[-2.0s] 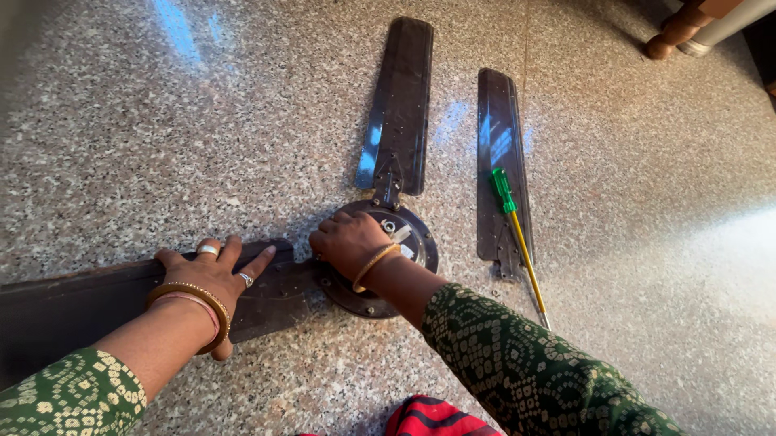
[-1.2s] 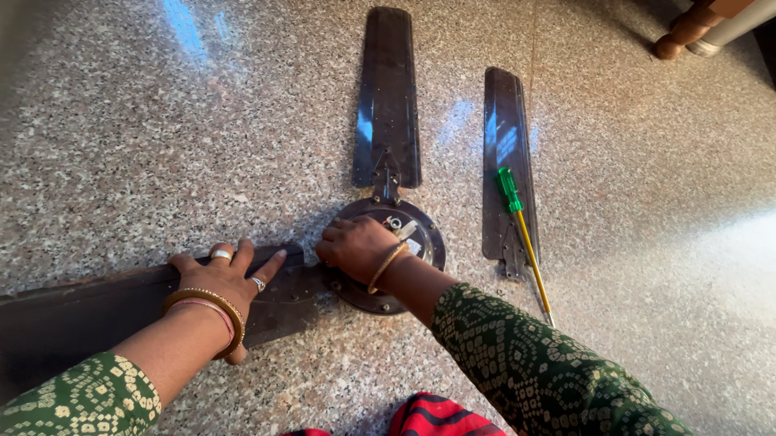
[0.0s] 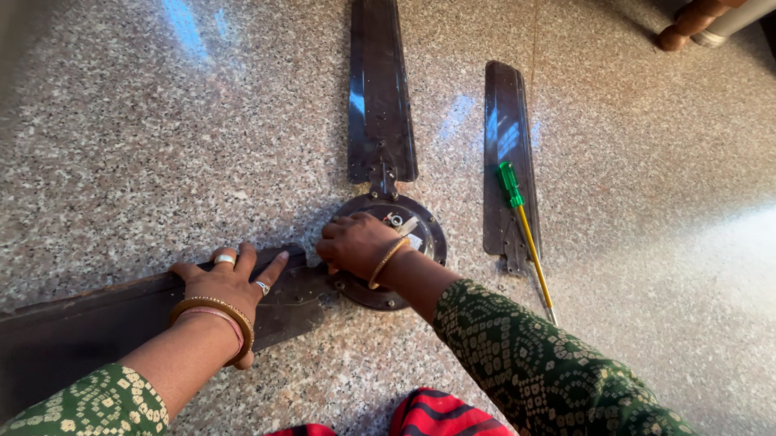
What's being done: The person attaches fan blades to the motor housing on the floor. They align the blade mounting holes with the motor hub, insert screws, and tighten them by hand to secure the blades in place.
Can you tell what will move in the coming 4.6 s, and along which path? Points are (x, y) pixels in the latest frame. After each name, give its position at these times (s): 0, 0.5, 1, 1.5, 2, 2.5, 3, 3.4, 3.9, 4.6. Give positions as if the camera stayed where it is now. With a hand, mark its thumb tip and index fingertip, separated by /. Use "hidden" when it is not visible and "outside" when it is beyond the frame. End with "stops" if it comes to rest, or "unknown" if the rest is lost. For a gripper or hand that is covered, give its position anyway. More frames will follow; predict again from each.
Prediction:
dark brown fan blade: (148, 323) (147, 328) (149, 330) (148, 332) (148, 333) (150, 332) (152, 335) (154, 337) (156, 338) (160, 348)
left hand: (245, 374)/(281, 254) (248, 375)/(283, 258) (247, 378)/(284, 259) (252, 376)/(288, 260) (251, 378)/(288, 258) (253, 377)/(288, 263) (257, 380)/(289, 263) (259, 379)/(293, 263) (260, 379)/(292, 261) (272, 386)/(297, 268)
right hand: (331, 272)/(331, 255) (335, 268)/(331, 256) (330, 280)/(332, 257) (340, 282)/(328, 260) (344, 281)/(339, 251) (340, 271)/(335, 261) (343, 272)/(340, 267) (342, 275)/(343, 268) (343, 277)/(346, 265) (342, 283)/(345, 267)

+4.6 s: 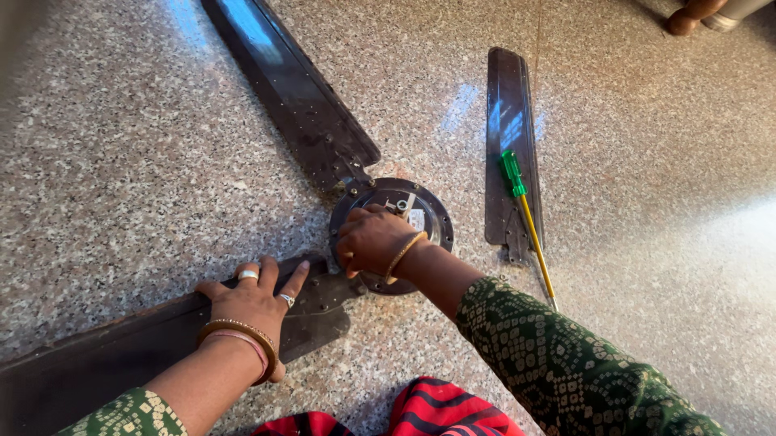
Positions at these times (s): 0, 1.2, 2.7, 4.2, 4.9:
left hand: (279, 384)/(303, 266) (275, 381)/(297, 264) (261, 380)/(279, 261) (263, 381)/(280, 263) (267, 377)/(283, 263)
right hand: (347, 280)/(350, 264) (398, 252)/(393, 199) (384, 252)/(391, 190) (362, 283)/(332, 252) (360, 283)/(335, 257)

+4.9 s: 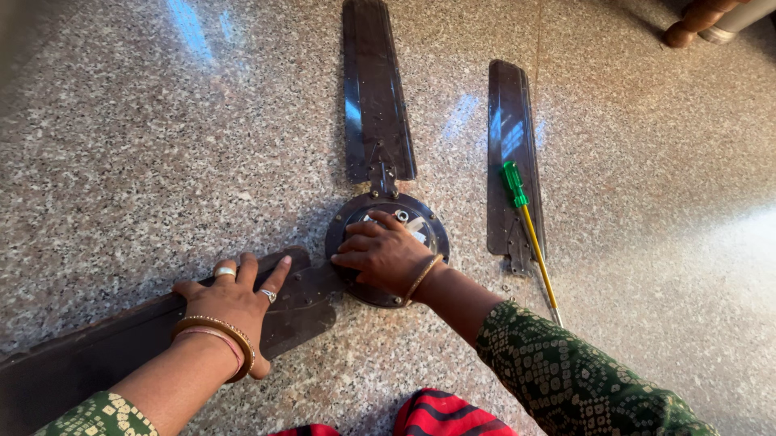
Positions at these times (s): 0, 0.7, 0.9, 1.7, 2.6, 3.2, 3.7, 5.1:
right hand: (360, 284)/(335, 258) (353, 275)/(338, 259) (347, 274)/(334, 260) (339, 264)/(340, 256) (337, 275)/(336, 255) (340, 271)/(338, 258) (334, 275)/(332, 259) (342, 270)/(331, 259)

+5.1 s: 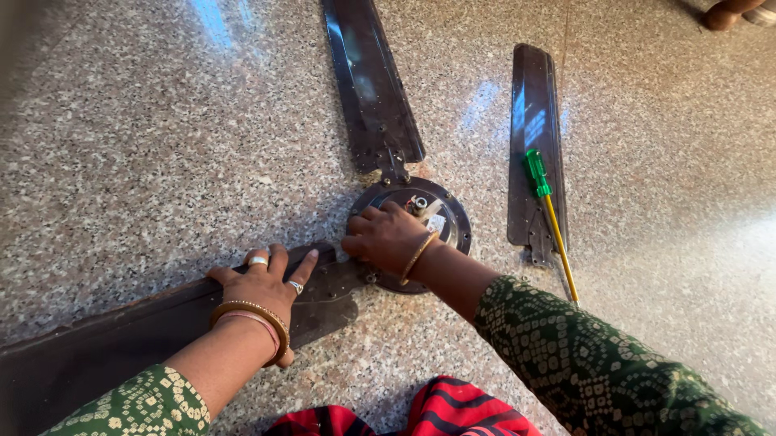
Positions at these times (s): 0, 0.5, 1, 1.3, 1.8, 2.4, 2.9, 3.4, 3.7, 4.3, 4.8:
dark brown fan blade: (173, 332) (155, 348) (151, 343) (150, 342) (151, 342) (143, 349) (146, 347) stops
left hand: (287, 367)/(311, 253) (287, 370)/(314, 252) (292, 359)/(318, 247) (295, 361)/(320, 247) stops
right hand: (362, 258)/(350, 246) (360, 271)/(359, 250) (375, 249)/(357, 243) (365, 261)/(360, 246) (373, 257)/(361, 246) (376, 251)/(362, 244) (379, 253)/(361, 246) (370, 262)/(367, 243) (377, 252)/(363, 246) (371, 261)/(365, 242) (366, 258)/(367, 242)

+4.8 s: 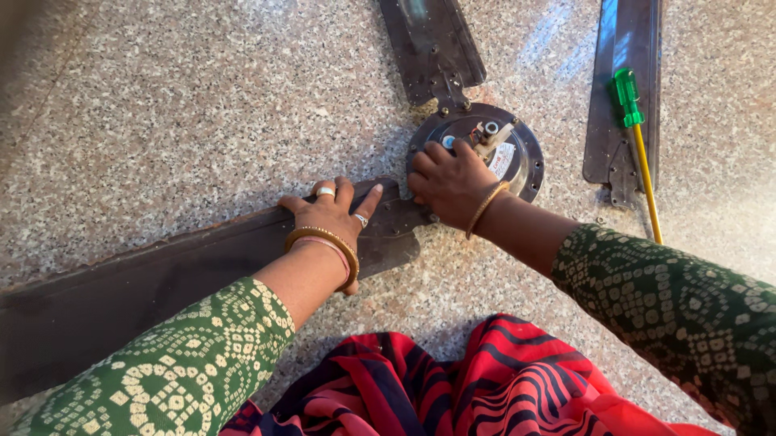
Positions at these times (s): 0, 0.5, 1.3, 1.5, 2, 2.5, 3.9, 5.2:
right hand: (419, 200)/(421, 183) (432, 198)/(417, 188) (434, 198)/(421, 181) (433, 196)/(423, 186) (430, 197)/(422, 185) (432, 197)/(421, 186) (423, 200)/(426, 189) (431, 197)/(423, 182)

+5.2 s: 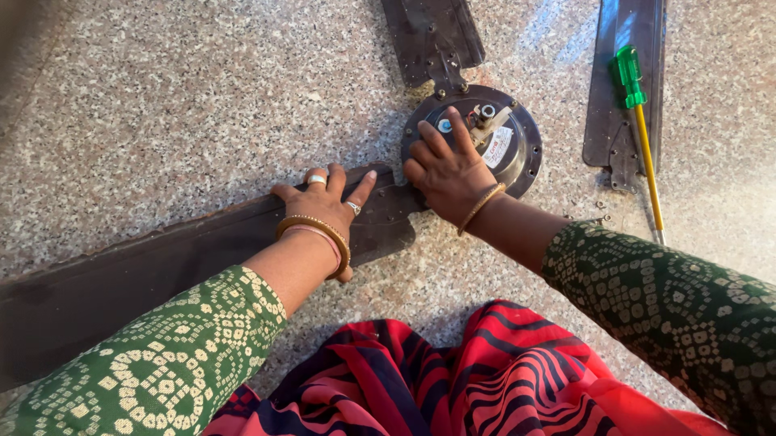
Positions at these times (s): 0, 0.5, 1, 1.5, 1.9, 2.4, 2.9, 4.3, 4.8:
dark brown fan blade: (210, 254) (212, 254) (212, 253) (220, 252) (226, 251) (230, 253) (232, 256) (255, 248) (258, 249)
right hand: (425, 182)/(417, 167) (424, 179)/(414, 166) (422, 189)/(413, 172) (425, 186)/(421, 171) (429, 191)/(430, 178) (440, 198)/(424, 176) (450, 204)/(432, 180) (513, 214)/(499, 194) (529, 213)/(517, 190)

